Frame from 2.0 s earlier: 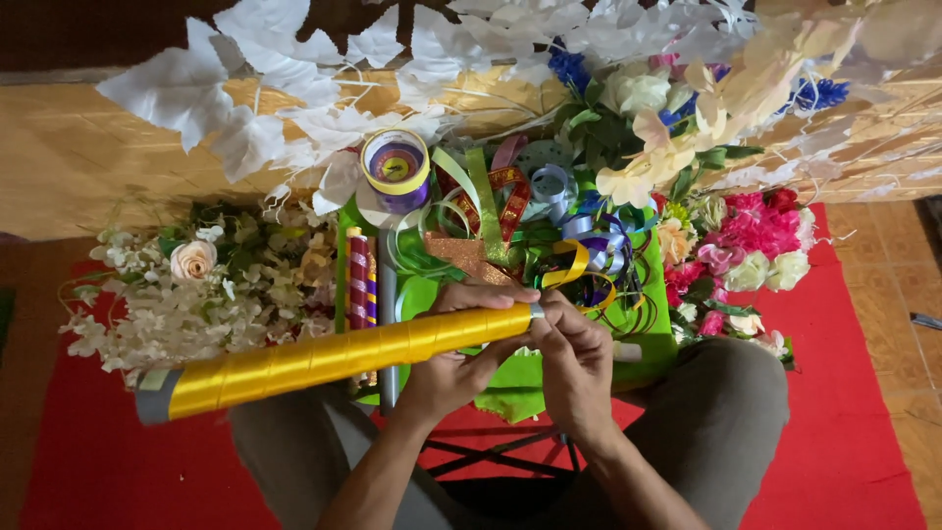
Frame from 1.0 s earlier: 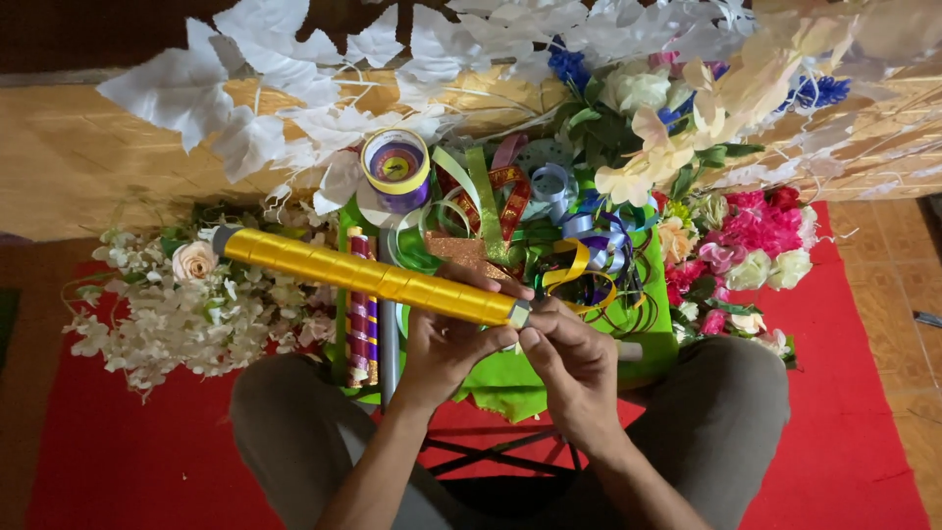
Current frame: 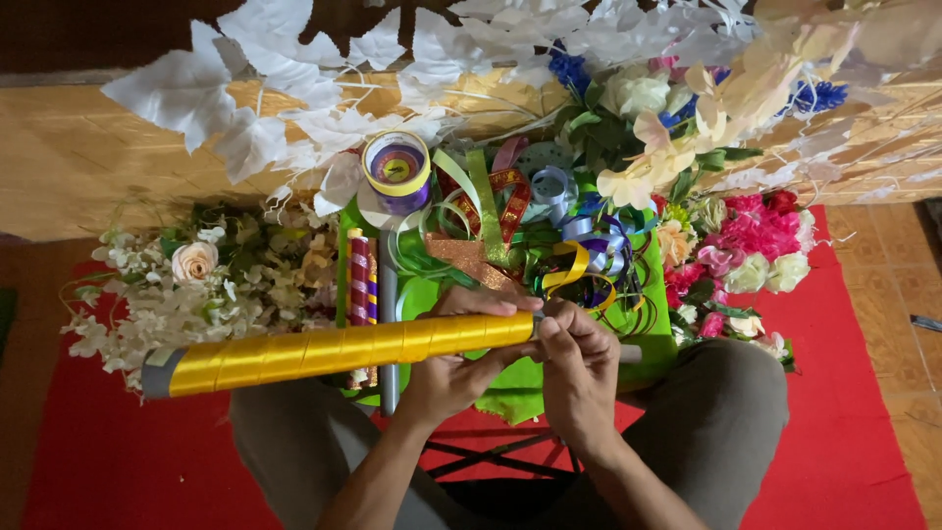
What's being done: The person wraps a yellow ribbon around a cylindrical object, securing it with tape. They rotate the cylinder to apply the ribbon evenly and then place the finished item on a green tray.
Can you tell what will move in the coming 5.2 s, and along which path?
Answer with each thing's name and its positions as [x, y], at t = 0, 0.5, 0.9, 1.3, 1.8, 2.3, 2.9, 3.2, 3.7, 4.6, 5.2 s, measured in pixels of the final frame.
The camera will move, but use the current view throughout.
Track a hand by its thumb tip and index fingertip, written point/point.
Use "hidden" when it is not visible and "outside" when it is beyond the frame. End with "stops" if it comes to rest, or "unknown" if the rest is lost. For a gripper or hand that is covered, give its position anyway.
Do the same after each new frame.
yellow ribbon-wrapped tube: [353, 347] [361, 376] [360, 383] [364, 320] [351, 376] [359, 329] [354, 381] [355, 369] [358, 398] [352, 387] [358, 358]
left hand: [526, 346]/[511, 312] [538, 352]/[521, 319] [531, 350]/[522, 320] [525, 355]/[502, 314] [530, 358]/[515, 331] [527, 354]/[505, 317] [530, 360]/[523, 323] [537, 354]/[514, 323] [529, 357]/[520, 331] [531, 357]/[515, 330] [530, 345]/[516, 310]
right hand: [547, 322]/[551, 358] [549, 327]/[550, 355] [552, 318]/[562, 355] [559, 340]/[534, 354] [553, 338]/[560, 369] [565, 331]/[555, 372] [560, 319]/[549, 357] [544, 338]/[542, 355] [558, 328]/[559, 365] [553, 335]/[555, 365] [545, 319]/[544, 357]

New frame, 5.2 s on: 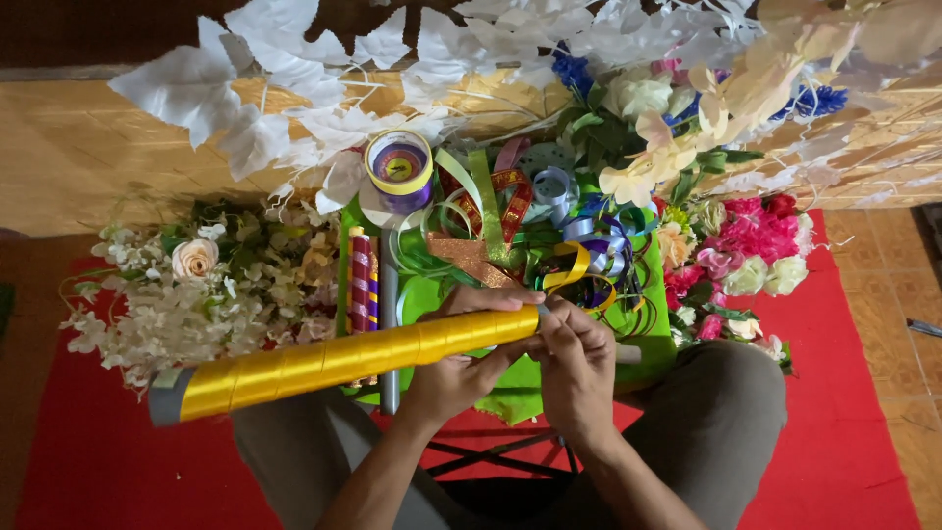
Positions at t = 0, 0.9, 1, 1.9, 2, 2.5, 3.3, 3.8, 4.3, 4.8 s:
yellow ribbon-wrapped tube: [361, 355] [390, 231] [386, 235] [394, 242] [394, 241] [402, 247] [405, 249] [402, 250] [401, 260] [398, 267]
left hand: [533, 343]/[519, 308] [462, 282]/[472, 243] [451, 280]/[460, 238] [413, 262]/[427, 226] [412, 261]/[427, 228] [429, 268]/[432, 231] [433, 266]/[435, 238] [420, 265]/[428, 233] [430, 272]/[437, 235] [438, 291]/[442, 236]
right hand: [547, 318]/[546, 355] [536, 296]/[535, 323] [533, 298]/[536, 326] [534, 303]/[524, 312] [533, 302]/[519, 291] [500, 325]/[515, 273] [504, 320]/[518, 271] [506, 319]/[522, 278] [502, 328]/[531, 279] [540, 311]/[510, 294]

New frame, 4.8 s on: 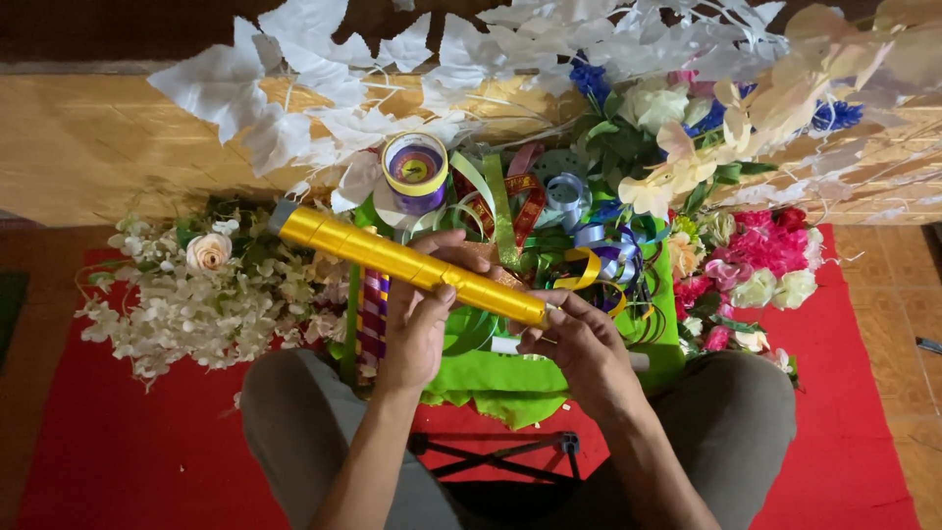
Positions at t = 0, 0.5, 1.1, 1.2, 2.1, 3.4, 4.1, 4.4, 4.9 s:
yellow ribbon-wrapped tube: [415, 266] [416, 262] [417, 262] [418, 261] [424, 251] [440, 241] stops
left hand: [454, 290]/[459, 237] [457, 285]/[448, 229] [453, 283]/[449, 230] [451, 282]/[451, 231] [442, 272]/[450, 230] [470, 290]/[449, 250] [465, 284]/[457, 234] stops
right hand: [554, 314]/[523, 296] [556, 314]/[527, 294] [556, 315]/[526, 293] [560, 315]/[529, 290] [583, 306]/[536, 279] [518, 332]/[502, 310] [517, 333]/[489, 321] [517, 334]/[490, 324] [516, 336]/[497, 313]

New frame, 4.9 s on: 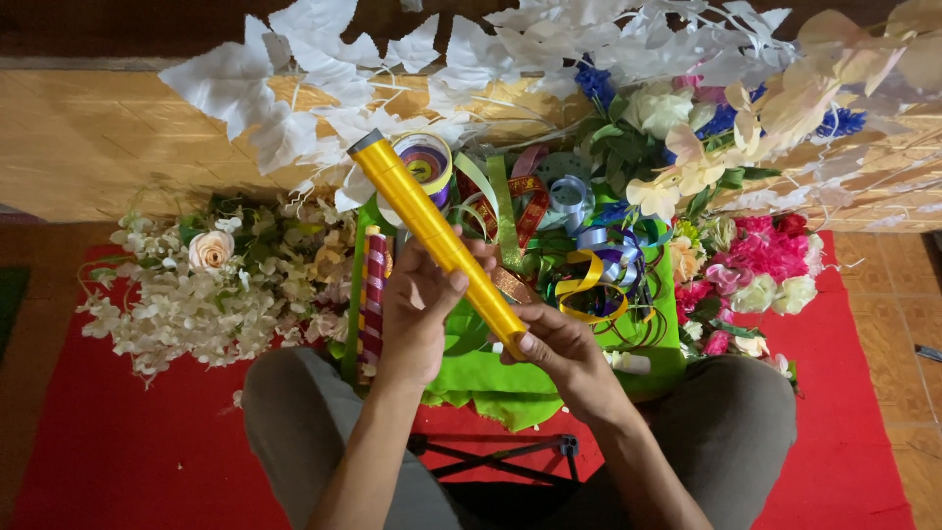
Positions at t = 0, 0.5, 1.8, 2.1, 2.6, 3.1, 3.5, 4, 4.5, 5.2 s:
yellow ribbon-wrapped tube: [442, 244] [435, 240] [438, 241] [438, 240] [434, 240] [433, 238] [447, 230] [475, 235] [482, 239] [492, 251]
left hand: [468, 277]/[457, 228] [432, 263]/[444, 217] [419, 259]/[444, 218] [456, 271]/[441, 223] [458, 271]/[437, 222] [463, 278]/[433, 231] [470, 284]/[448, 232] [496, 293]/[473, 249] [488, 273]/[485, 251] [482, 272]/[498, 247]
right hand: [519, 336]/[500, 313] [520, 334]/[496, 313] [544, 317]/[503, 315] [558, 309]/[503, 323] [547, 325]/[501, 317] [522, 335]/[509, 305] [533, 326]/[497, 325] [499, 350]/[490, 320] [489, 350]/[478, 330] [518, 342]/[485, 326]

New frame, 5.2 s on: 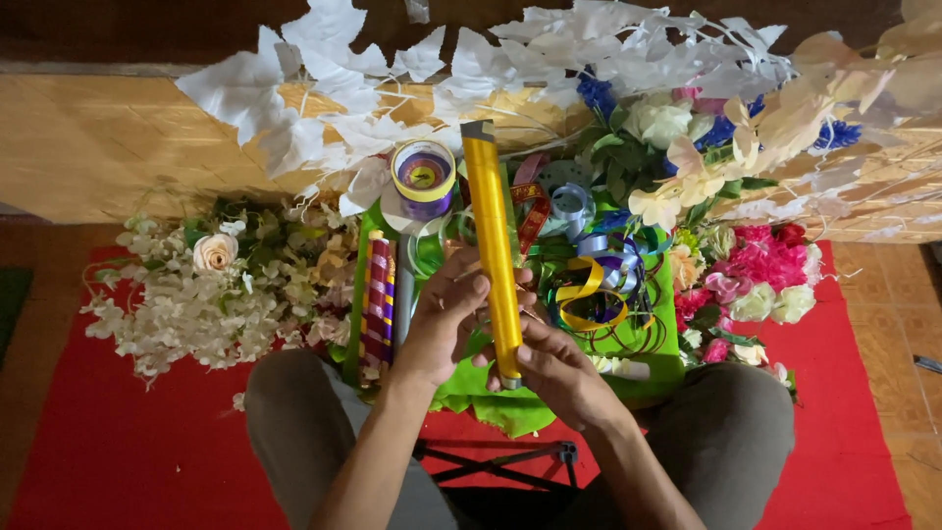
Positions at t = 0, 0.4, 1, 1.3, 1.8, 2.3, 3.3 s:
yellow ribbon-wrapped tube: [495, 258] [492, 247] [438, 285] [402, 269] [390, 258] [400, 266] [401, 272]
green glitter ribbon: [508, 215] [508, 215] [508, 215] [508, 215] [509, 206] [532, 195] [475, 258]
copper glitter ribbon: [513, 287] [513, 287] [513, 287] [513, 287] [486, 250] [492, 228] [508, 255]
left hand: [485, 278]/[501, 254] [504, 290]/[488, 252] [416, 249]/[448, 258] [370, 229]/[409, 236] [384, 222]/[393, 227] [398, 229]/[409, 236] [430, 248]/[410, 246]
right hand: [520, 348]/[488, 332] [504, 357]/[496, 326] [498, 355]/[476, 336] [547, 304]/[543, 291] [507, 289]/[503, 277] [572, 236]/[560, 234] [509, 308]/[494, 266]

